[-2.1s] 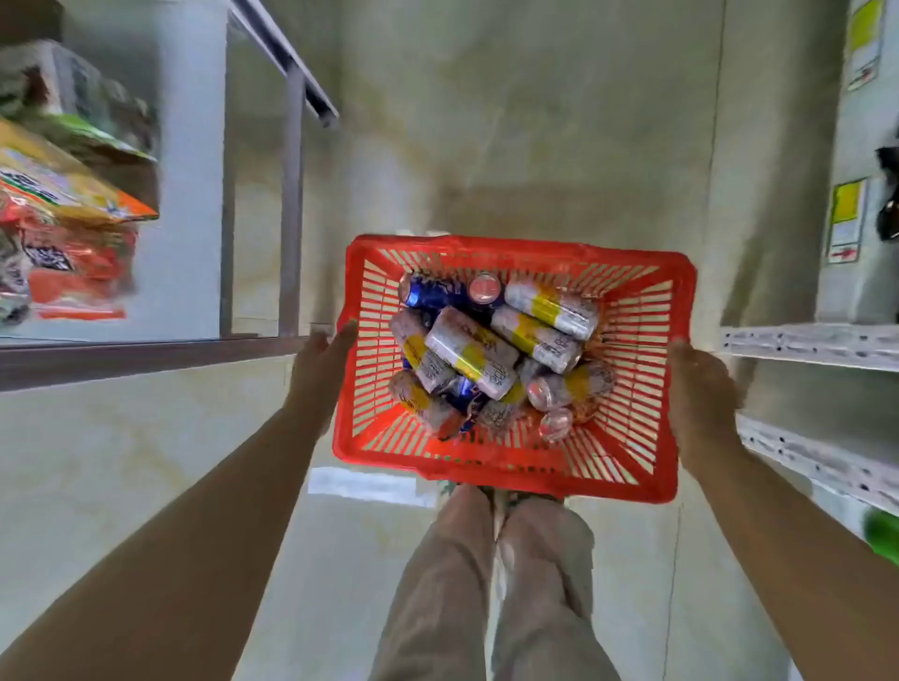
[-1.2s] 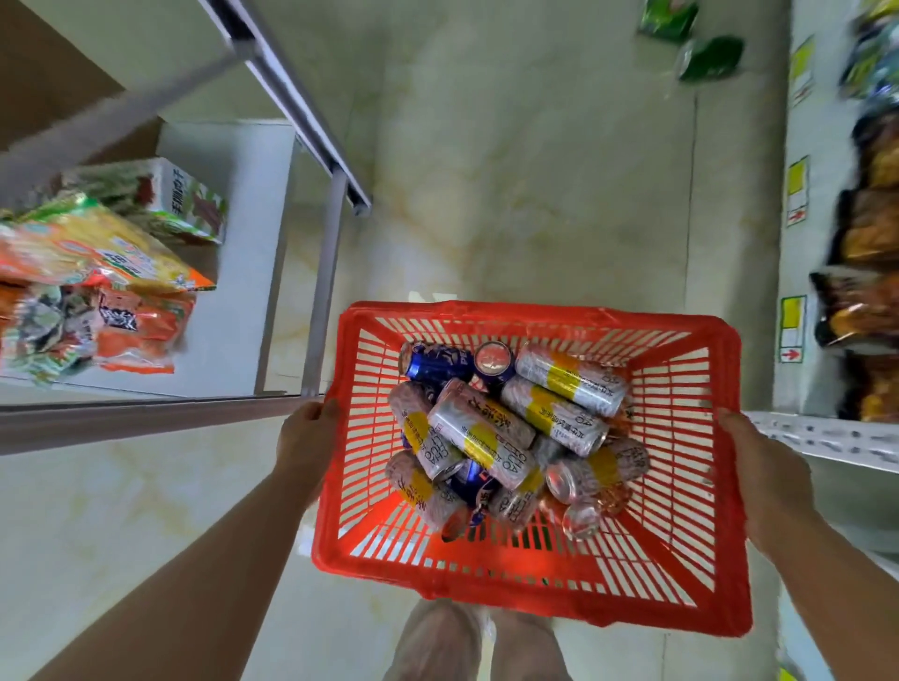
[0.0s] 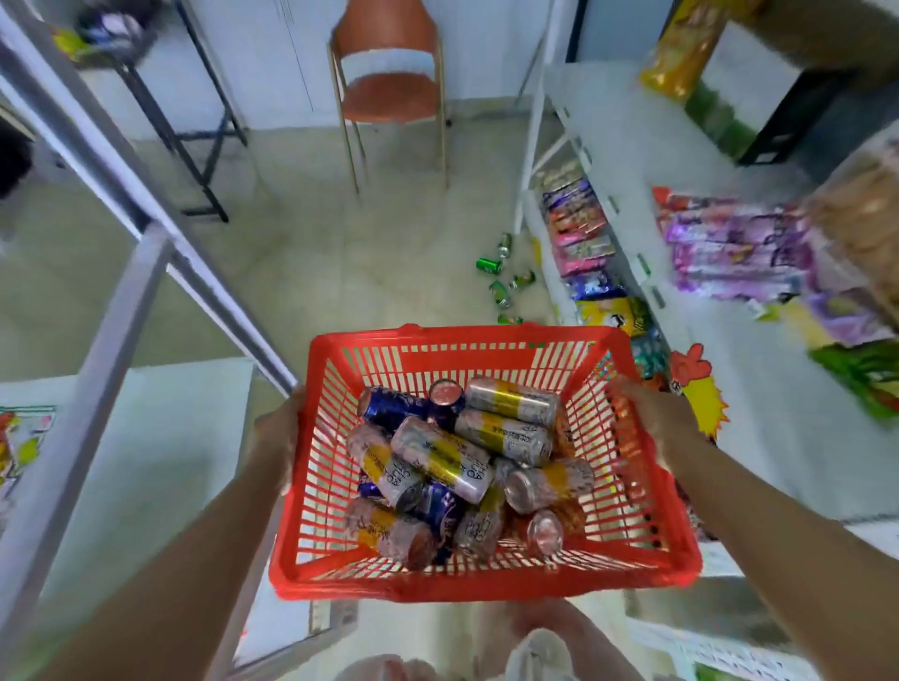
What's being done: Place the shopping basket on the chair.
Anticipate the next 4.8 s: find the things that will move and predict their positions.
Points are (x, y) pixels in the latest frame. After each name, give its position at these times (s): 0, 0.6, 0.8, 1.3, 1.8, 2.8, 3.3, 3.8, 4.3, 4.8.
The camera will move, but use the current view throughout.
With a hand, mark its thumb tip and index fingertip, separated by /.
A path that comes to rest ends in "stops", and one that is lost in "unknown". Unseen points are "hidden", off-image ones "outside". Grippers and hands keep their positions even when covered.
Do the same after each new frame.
red shopping basket: (478, 461) (439, 283) (429, 252) (425, 190) (412, 116) (384, 39) (387, 42) (388, 61) stops
silver and yellow drink can: (440, 462) (440, 462) (440, 462) (440, 462) (440, 462) (440, 462) (440, 462) (440, 462) (440, 462) (376, 47)
left hand: (314, 385)/(326, 410) (302, 210)/(316, 237) (305, 175)/(318, 204) (328, 122)/(335, 146) (329, 58)/(336, 82) outside/(325, 5) outside/(332, 9) (332, 6)/(334, 26) (357, 3)/(353, 9) (373, 36)/(369, 46)
right hand: (608, 373)/(627, 398) (528, 193)/(541, 225) (510, 164)/(521, 199) (489, 116)/(493, 134) (463, 35)/(467, 66) outside outside/(428, 4) (430, 15)/(434, 28) (406, 2)/(410, 3) (382, 37)/(391, 56)

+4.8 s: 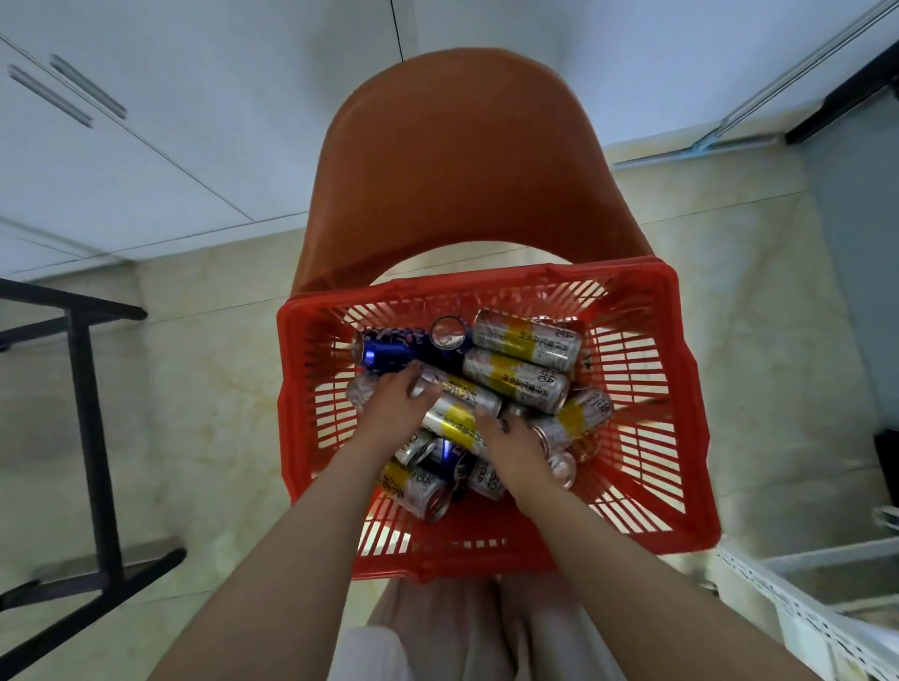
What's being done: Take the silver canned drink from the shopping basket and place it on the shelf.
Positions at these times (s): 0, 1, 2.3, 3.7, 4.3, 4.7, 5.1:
silver and yellow drink can: (458, 425) (784, 313) hidden hidden hidden hidden hidden
left hand: (442, 380)/(419, 358) outside unknown

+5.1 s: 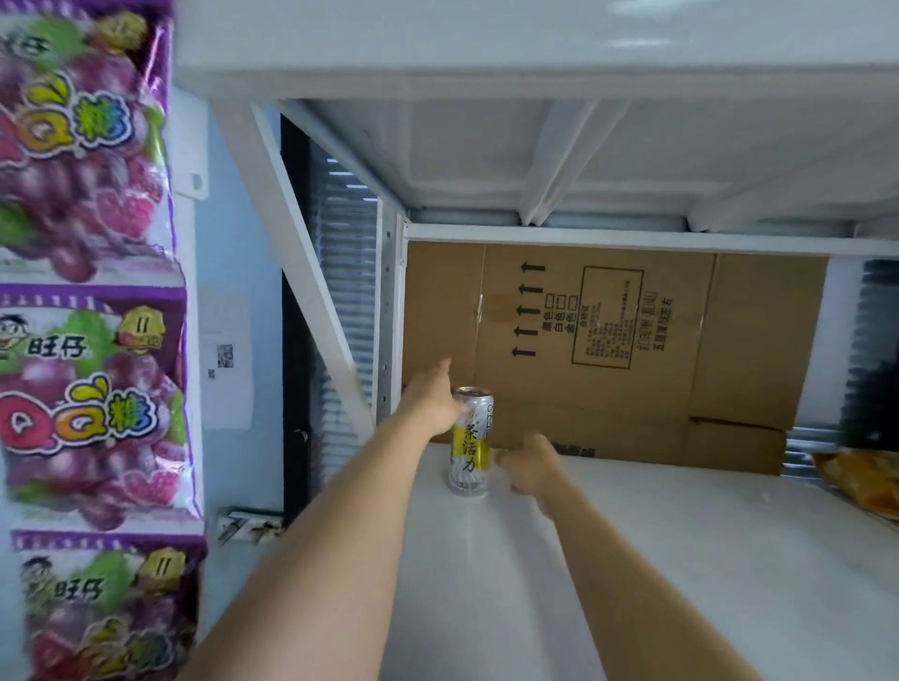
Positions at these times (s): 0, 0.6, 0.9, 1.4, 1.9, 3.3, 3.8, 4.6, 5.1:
left hand: (468, 407)/(446, 354) (461, 472)/(440, 444) (437, 647)/(440, 577) unknown
right hand: (491, 458)/(496, 453) (518, 452)/(504, 446) (504, 601)/(475, 583) unknown

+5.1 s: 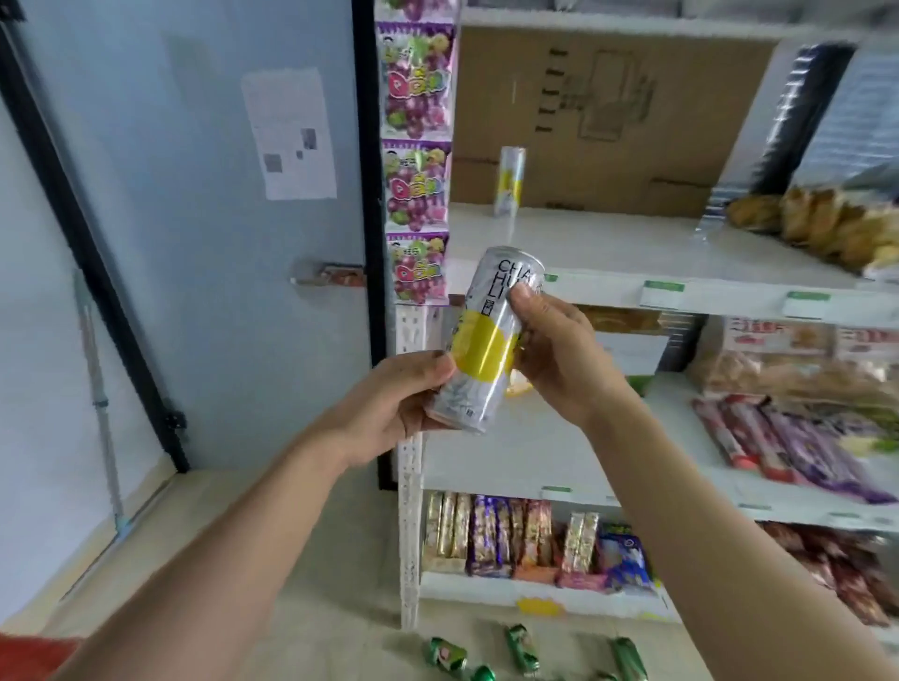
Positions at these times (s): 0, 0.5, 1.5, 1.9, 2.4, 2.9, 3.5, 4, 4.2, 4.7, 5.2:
silver and yellow drink can: (486, 340) (648, 236) (618, 204) (618, 208) (595, 198) (574, 187) stops
left hand: (461, 378)/(478, 385) (625, 162)/(625, 178) (634, 170)/(652, 158) (632, 174)/(647, 159) (607, 167)/(611, 155) (582, 163)/(584, 150) (578, 160)/(577, 151) (578, 161)/(577, 151) (578, 162)/(578, 150) (572, 108)/(567, 103) (546, 145)/(553, 152)
right hand: (507, 290)/(481, 305) (670, 199)/(647, 200) (604, 219)/(619, 187) (604, 236)/(611, 213) (586, 221)/(589, 209) (564, 207)/(570, 195) (558, 206)/(563, 198) (559, 207)/(564, 195) (562, 206)/(565, 196) (602, 165)/(596, 163) (615, 167)/(603, 172)

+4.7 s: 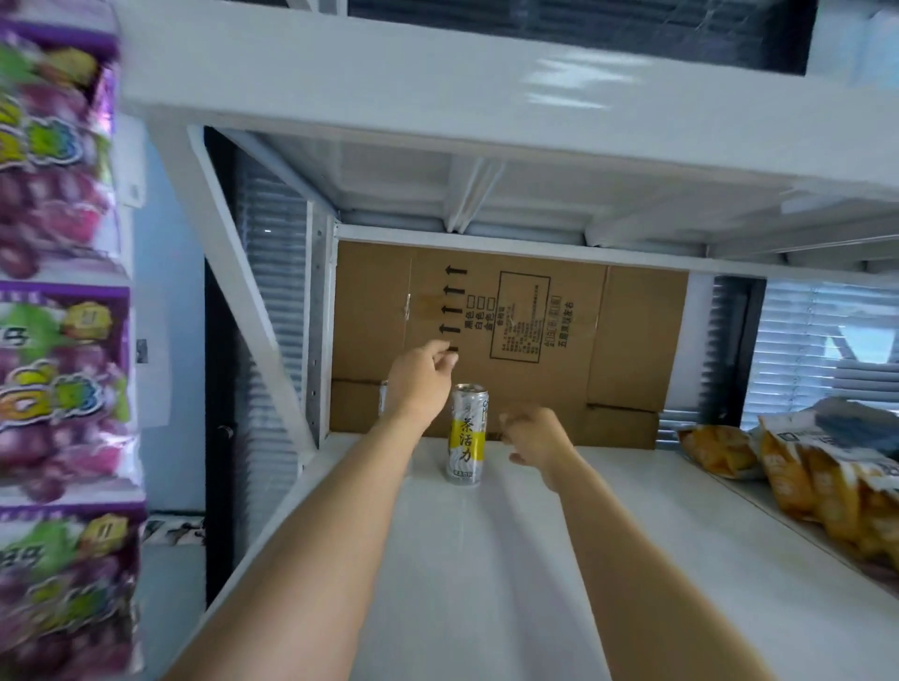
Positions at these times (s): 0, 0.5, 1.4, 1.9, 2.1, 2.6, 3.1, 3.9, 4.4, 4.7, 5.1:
left hand: (453, 353)/(449, 341) (402, 426)/(417, 432) unknown
right hand: (507, 423)/(497, 422) (516, 473)/(498, 479) unknown

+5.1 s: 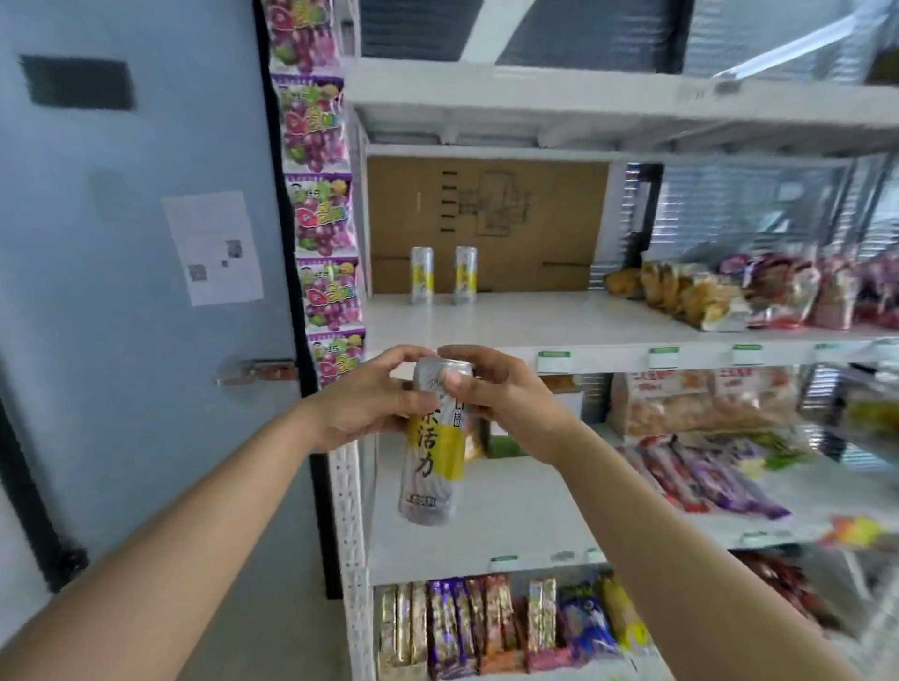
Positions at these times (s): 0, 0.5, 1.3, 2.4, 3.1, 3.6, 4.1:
silver and yellow drink can: (437, 441) (547, 297) (558, 294) (517, 276) (515, 275) (519, 266) (519, 266)
left hand: (442, 410)/(441, 368) (550, 275)/(555, 242) (567, 277)/(558, 260) (516, 251)/(514, 249) (518, 249)/(513, 250) (501, 245)/(500, 242) (492, 268)/(496, 274)
right hand: (440, 378)/(437, 356) (556, 303)/(555, 293) (550, 310)/(559, 294) (513, 288)/(521, 279) (511, 287)/(520, 280) (532, 267)/(529, 265) (539, 271)/(529, 279)

